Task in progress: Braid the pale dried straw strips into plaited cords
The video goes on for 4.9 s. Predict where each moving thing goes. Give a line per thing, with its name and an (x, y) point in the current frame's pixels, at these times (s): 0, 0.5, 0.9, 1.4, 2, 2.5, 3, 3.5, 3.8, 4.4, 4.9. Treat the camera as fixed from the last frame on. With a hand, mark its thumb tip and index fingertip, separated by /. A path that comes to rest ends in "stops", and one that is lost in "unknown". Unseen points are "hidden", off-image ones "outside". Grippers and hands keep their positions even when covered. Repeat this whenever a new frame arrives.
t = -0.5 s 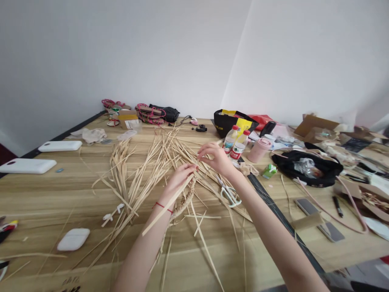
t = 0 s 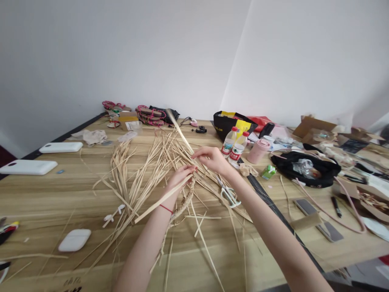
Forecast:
right hand: (199, 158)/(193, 160) (204, 150)/(203, 145) (208, 156)/(205, 154) (214, 161)/(209, 159) (220, 161)/(216, 162) (222, 159)/(219, 160) (222, 158)/(218, 161) (218, 160)/(214, 164) (203, 171)/(200, 176) (197, 178)/(191, 173) (193, 180)/(190, 177)

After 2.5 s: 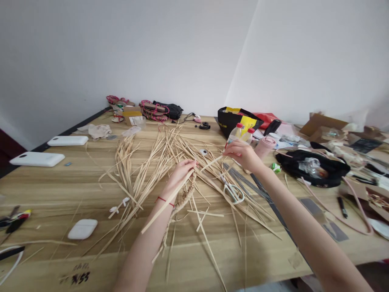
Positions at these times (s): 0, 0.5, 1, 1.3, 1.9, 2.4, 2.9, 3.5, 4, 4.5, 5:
plaited straw cord with loose strip ends: (190, 191) (187, 189) (186, 188) (188, 189) (190, 191) (189, 193) (187, 191) (192, 191) (194, 186) (193, 186) (205, 180)
left hand: (198, 165)/(199, 166) (198, 163)/(196, 164) (197, 162)/(195, 162) (198, 162)/(197, 163) (197, 163)/(198, 163) (193, 166)/(194, 163) (197, 163)/(197, 162) (197, 161)/(196, 160) (202, 157)/(200, 158) (200, 155)/(199, 158) (199, 163)/(204, 156)
right hand: (226, 155)/(223, 157) (226, 154)/(222, 157) (222, 156)/(218, 160) (207, 167)/(203, 171) (200, 174)/(195, 169) (196, 176)/(193, 173) (187, 201)/(183, 199) (187, 227)/(173, 221) (205, 171)/(206, 174) (203, 172)/(202, 176) (208, 166)/(208, 169)

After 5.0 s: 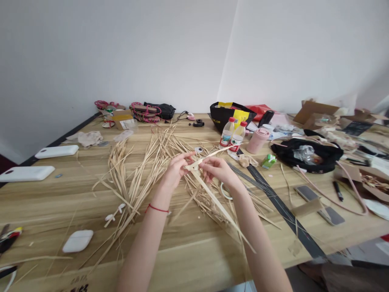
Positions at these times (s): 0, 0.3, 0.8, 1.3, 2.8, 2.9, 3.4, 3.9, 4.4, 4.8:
plaited straw cord with loose strip ends: (198, 178) (195, 179) (196, 175) (195, 176) (201, 174) (201, 174) (203, 176) (204, 177) (198, 171) (190, 166)
left hand: (190, 162)/(195, 155) (197, 157)/(194, 156) (197, 156)/(195, 158) (198, 157)/(196, 158) (203, 160)/(201, 162) (203, 160)/(202, 162) (205, 161)/(203, 166) (205, 162)/(203, 167) (196, 158)/(194, 162) (184, 153)/(183, 157)
right hand: (200, 165)/(201, 167) (194, 168)/(197, 171) (198, 168)/(198, 169) (199, 165)/(202, 175) (199, 173)/(203, 172) (198, 174)/(202, 174) (204, 173)/(206, 170) (210, 170)/(211, 167) (204, 157)/(202, 162) (195, 153)/(196, 155)

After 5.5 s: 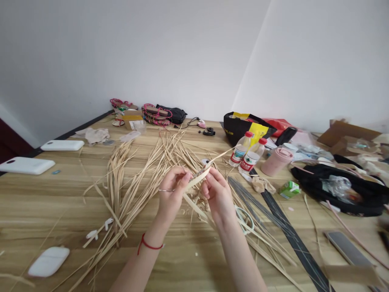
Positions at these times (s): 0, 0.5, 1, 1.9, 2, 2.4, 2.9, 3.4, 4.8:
plaited straw cord with loose strip ends: (195, 191) (196, 191) (195, 191) (197, 191) (197, 191) (198, 191) (195, 190) (195, 190) (188, 180)
left hand: (189, 175)/(189, 177) (189, 175)/(189, 176) (189, 176)/(189, 177) (189, 179)/(190, 179) (189, 179)/(190, 178) (190, 181)/(192, 180) (185, 177)/(186, 176) (187, 179)/(188, 178) (180, 175)/(180, 172)
right hand: (206, 174)/(206, 169) (203, 176)/(205, 177) (203, 176)/(205, 174) (214, 171)/(213, 175) (213, 171)/(213, 175) (215, 170)/(214, 175) (205, 174)/(207, 176) (208, 173)/(212, 167) (193, 183)/(194, 172)

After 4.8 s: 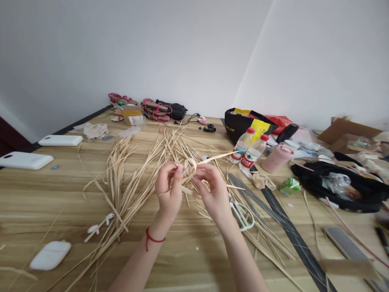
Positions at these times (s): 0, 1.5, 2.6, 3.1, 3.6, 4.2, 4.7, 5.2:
plaited straw cord with loose strip ends: (189, 176) (196, 181) (188, 181) (183, 177) (180, 177) (182, 178) (185, 176) (192, 178)
left hand: (181, 170)/(181, 167) (192, 179)/(197, 177) (173, 167)/(176, 165) (172, 166)/(176, 166) (167, 162)/(168, 162) (169, 162)/(174, 165) (174, 169)/(182, 168) (186, 173)/(192, 174)
right hand: (195, 179)/(196, 168) (195, 178)/(199, 175) (224, 165)/(213, 186) (180, 184)/(184, 181) (174, 206)/(179, 205) (172, 214)/(174, 201) (181, 182)/(187, 186) (199, 173)/(199, 177)

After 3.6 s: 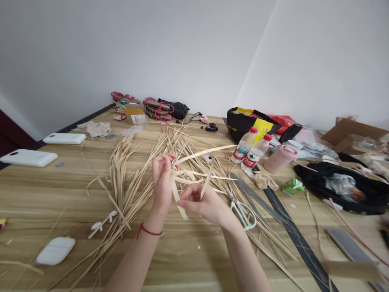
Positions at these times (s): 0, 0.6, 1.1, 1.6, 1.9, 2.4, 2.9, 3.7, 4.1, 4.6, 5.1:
plaited straw cord with loose strip ends: (183, 176) (185, 177) (188, 175) (195, 177) (193, 179) (193, 182) (194, 183) (200, 187) (199, 184) (198, 190) (199, 190)
left hand: (170, 160)/(171, 161) (173, 161)/(177, 164) (178, 168)/(185, 167) (190, 172)/(195, 173) (182, 166)/(185, 170) (185, 164)/(186, 166) (186, 165)/(188, 168) (195, 169)/(197, 172) (194, 168)/(196, 172) (189, 166)/(191, 166) (195, 169)/(196, 170)
right hand: (177, 205)/(182, 204) (175, 212)/(177, 200) (184, 181)/(190, 185) (202, 172)/(202, 176) (239, 162)/(237, 165) (256, 169)/(264, 171) (246, 166)/(304, 167) (206, 181)/(204, 174) (206, 172)/(206, 175) (204, 188)/(202, 184) (209, 171)/(206, 171)

